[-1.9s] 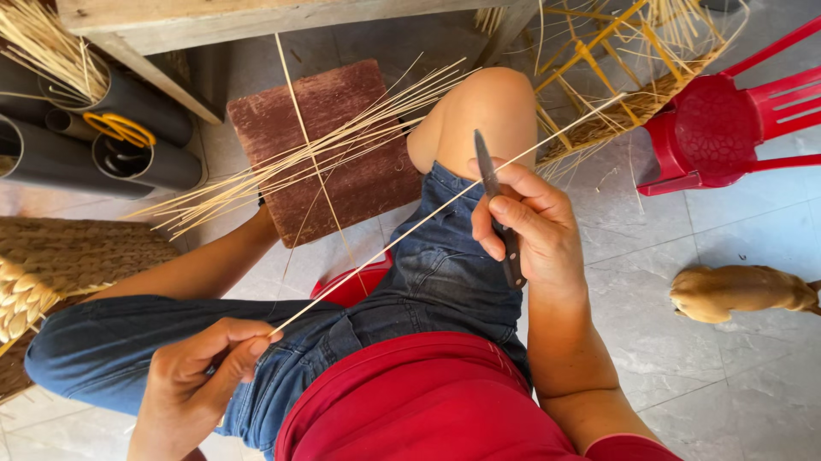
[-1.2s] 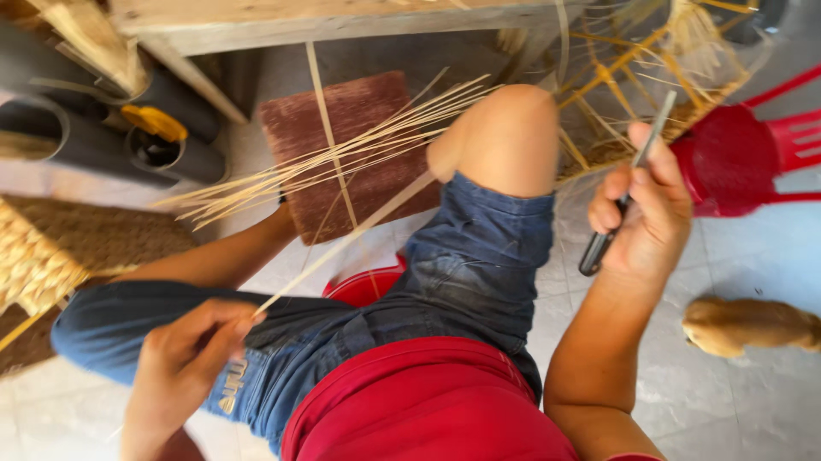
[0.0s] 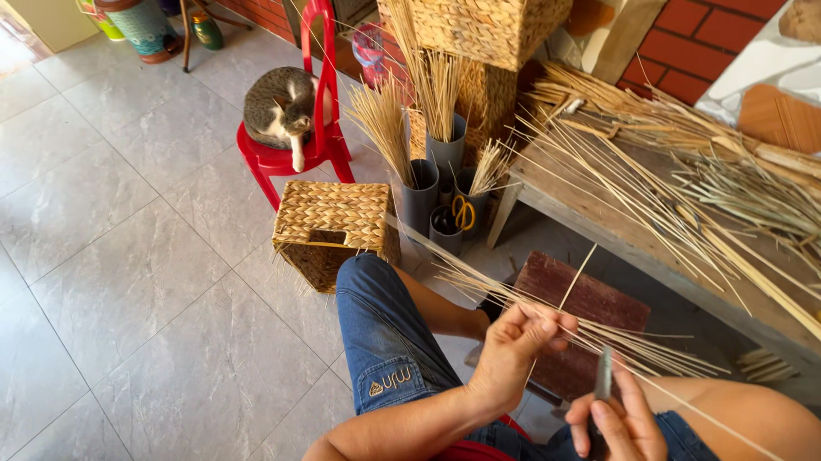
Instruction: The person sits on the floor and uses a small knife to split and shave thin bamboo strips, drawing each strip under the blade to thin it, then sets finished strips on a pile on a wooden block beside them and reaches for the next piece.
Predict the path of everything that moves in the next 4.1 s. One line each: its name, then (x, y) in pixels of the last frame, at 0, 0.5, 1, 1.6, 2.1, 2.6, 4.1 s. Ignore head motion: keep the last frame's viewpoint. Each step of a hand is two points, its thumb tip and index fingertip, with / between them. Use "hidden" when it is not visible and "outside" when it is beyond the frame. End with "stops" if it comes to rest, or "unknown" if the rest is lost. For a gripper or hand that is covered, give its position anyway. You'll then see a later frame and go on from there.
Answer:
small black-handled knife: (600, 410) (659, 436) (667, 436) (575, 425) (636, 445) outside (595, 448)
thin bamboo strip: (577, 337) (619, 359) (597, 374) (611, 393) (591, 400) (542, 397) (612, 410)
left hand: (550, 322)/(552, 319) (536, 381)/(546, 373) (529, 362)/(538, 353) (531, 387)/(542, 377) (507, 389)/(517, 378) (464, 378)/(476, 372) (519, 407)/(523, 397)
right hand: (600, 408)/(610, 359) (671, 428)/(677, 378) (677, 429)/(683, 379) (575, 419)/(568, 383) (641, 433)/(630, 396) outside/(707, 424) (597, 437)/(585, 399)

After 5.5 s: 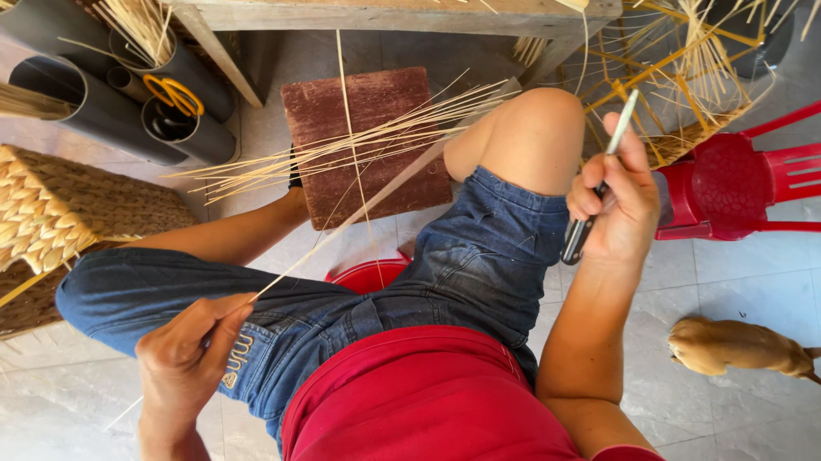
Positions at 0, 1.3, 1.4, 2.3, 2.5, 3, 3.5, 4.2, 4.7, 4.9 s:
small black-handled knife: (600, 177) (554, 198) (571, 191) (449, 232) (493, 210) (554, 204) (407, 260) (549, 188) (504, 202) (442, 228)
thin bamboo strip: (308, 255) (359, 259) (356, 265) (390, 235) (381, 243) (351, 234) (442, 202) (379, 246) (359, 191) (365, 202)
left hand: (247, 306)/(245, 295) (277, 305)/(273, 305) (282, 308)/(281, 298) (309, 301)/(313, 292) (295, 309)/(301, 302) (282, 298)/(288, 287) (345, 275)/(344, 265) (304, 294)/(303, 284) (297, 265)/(298, 253) (309, 262)/(309, 252)
right hand: (609, 156)/(611, 113) (560, 185)/(549, 149) (582, 177)/(576, 140) (445, 227)/(422, 202) (492, 200)/(475, 169) (559, 189)/(546, 149) (396, 258)/(376, 229) (553, 171)/(545, 147) (497, 185)/(481, 163) (436, 210)/(414, 188)

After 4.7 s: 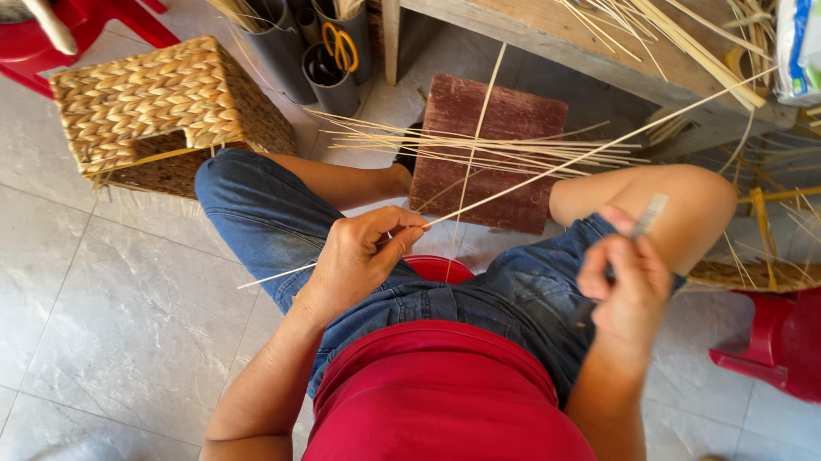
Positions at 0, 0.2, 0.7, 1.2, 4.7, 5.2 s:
small black-handled knife: (620, 260) (553, 259) (653, 218) (760, 169) (640, 54) (644, 61)
thin bamboo strip: (500, 193) (501, 205) (540, 205) (582, 65) hidden hidden
left hand: (416, 235)/(419, 225) (428, 237)/(430, 228) (433, 229)/(433, 221) (333, 140)/(334, 135) outside outside
right hand: (621, 241)/(612, 215) (557, 240)/(540, 212) (668, 186)/(656, 187) outside/(811, 116) (628, 26)/(614, 18) (632, 36)/(615, 26)

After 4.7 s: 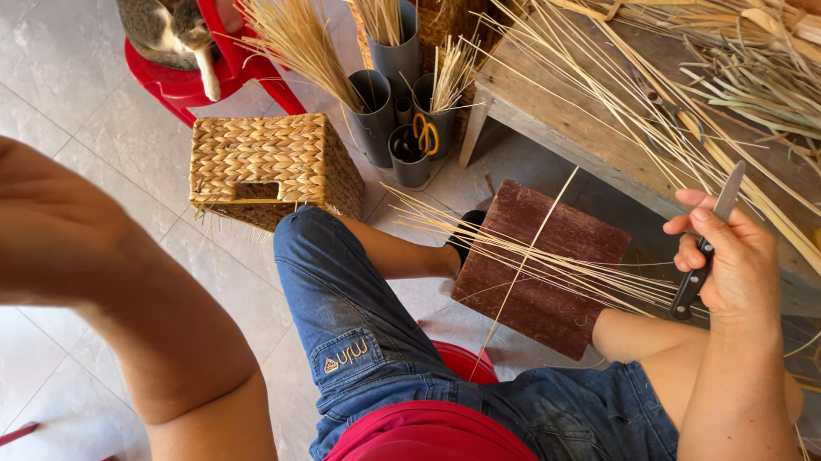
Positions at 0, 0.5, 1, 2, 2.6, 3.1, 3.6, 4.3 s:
small black-handled knife: (708, 239) (711, 248) (706, 252) (689, 252) (681, 253) (676, 256) (699, 262) (705, 273)
left hand: outside (25, 56)/(77, 33) outside/(224, 20) (347, 24)/(351, 19) (346, 46)/(334, 33) (419, 165)/(416, 159) (530, 249)/(531, 242) (519, 230)/(519, 226)
right hand: (699, 211)/(686, 198) (701, 222)/(686, 207) (696, 227)/(680, 212) (673, 228)/(659, 214) (665, 230)/(652, 216) (664, 235)/(647, 223) (704, 234)/(671, 229) (712, 238)/(688, 245)

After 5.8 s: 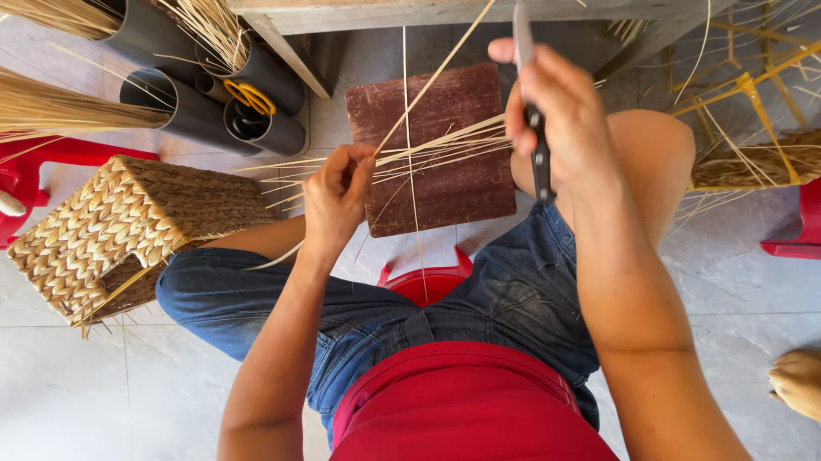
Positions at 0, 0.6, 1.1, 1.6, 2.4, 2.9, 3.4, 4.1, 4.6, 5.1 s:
small black-handled knife: (532, 102) (452, 289) (455, 317) (482, 314) (546, 284) (698, 219) (465, 324) (536, 285) (658, 236) (473, 320)
thin bamboo strip: (382, 143) (456, 221) (468, 252) (465, 256) (448, 287) (400, 270) (503, 245) (474, 269) (437, 279) (464, 258)
left hand: (369, 159)/(371, 154) (398, 283)/(403, 264) (397, 317)/(404, 302) (394, 326)/(401, 314) (363, 342)/(369, 332) (334, 330)/(346, 323) (395, 320)/(411, 309) (377, 333)/(389, 330) (350, 337)/(364, 337) (400, 316)/(406, 306)
right hand: (528, 64)/(497, 51) (445, 279)/(410, 236) (445, 306)/(413, 271) (477, 302)/(443, 259) (547, 261)/(515, 225) (725, 194)/(722, 148) (453, 318)/(419, 275) (534, 263)/(502, 230) (684, 211)/(671, 165) (465, 311)/(435, 268)

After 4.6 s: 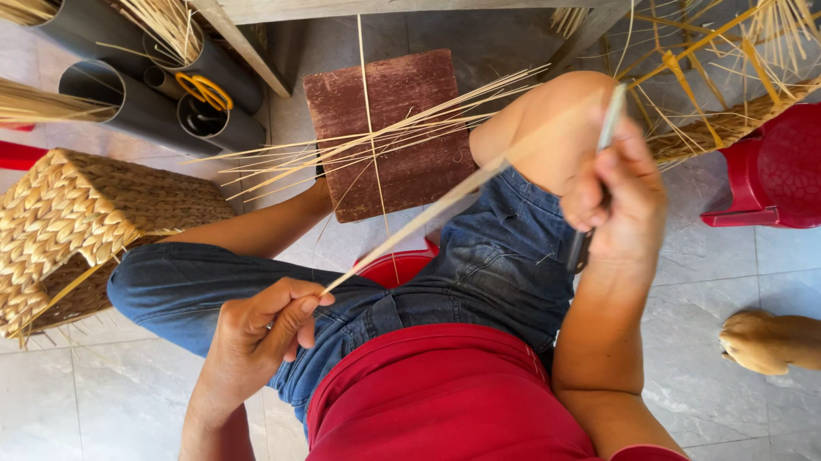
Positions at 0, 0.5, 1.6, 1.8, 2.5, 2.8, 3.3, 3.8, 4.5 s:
small black-handled knife: (597, 179) (434, 270) (474, 242) (497, 231) (560, 195) (626, 169) (451, 251) (525, 214) (460, 239)
thin bamboo strip: (398, 238) (422, 210) (408, 236) (402, 243) (357, 263) (344, 236) (412, 224) (384, 247) (385, 228)
left hand: (313, 299)/(327, 300) (361, 271)/(367, 262) (339, 289)/(343, 276) (333, 291)/(339, 281) (296, 303)/(302, 291) (286, 293)/(294, 281) (350, 274)/(356, 268) (327, 286)/(331, 275) (344, 265)/(348, 257)
right hand: (616, 152)/(602, 112) (425, 261)/(394, 224) (466, 221)/(437, 197) (489, 206)/(460, 178) (569, 169)/(548, 134) (654, 134)/(634, 87) (436, 237)/(411, 208) (524, 191)/(500, 164) (453, 221)/(436, 178)

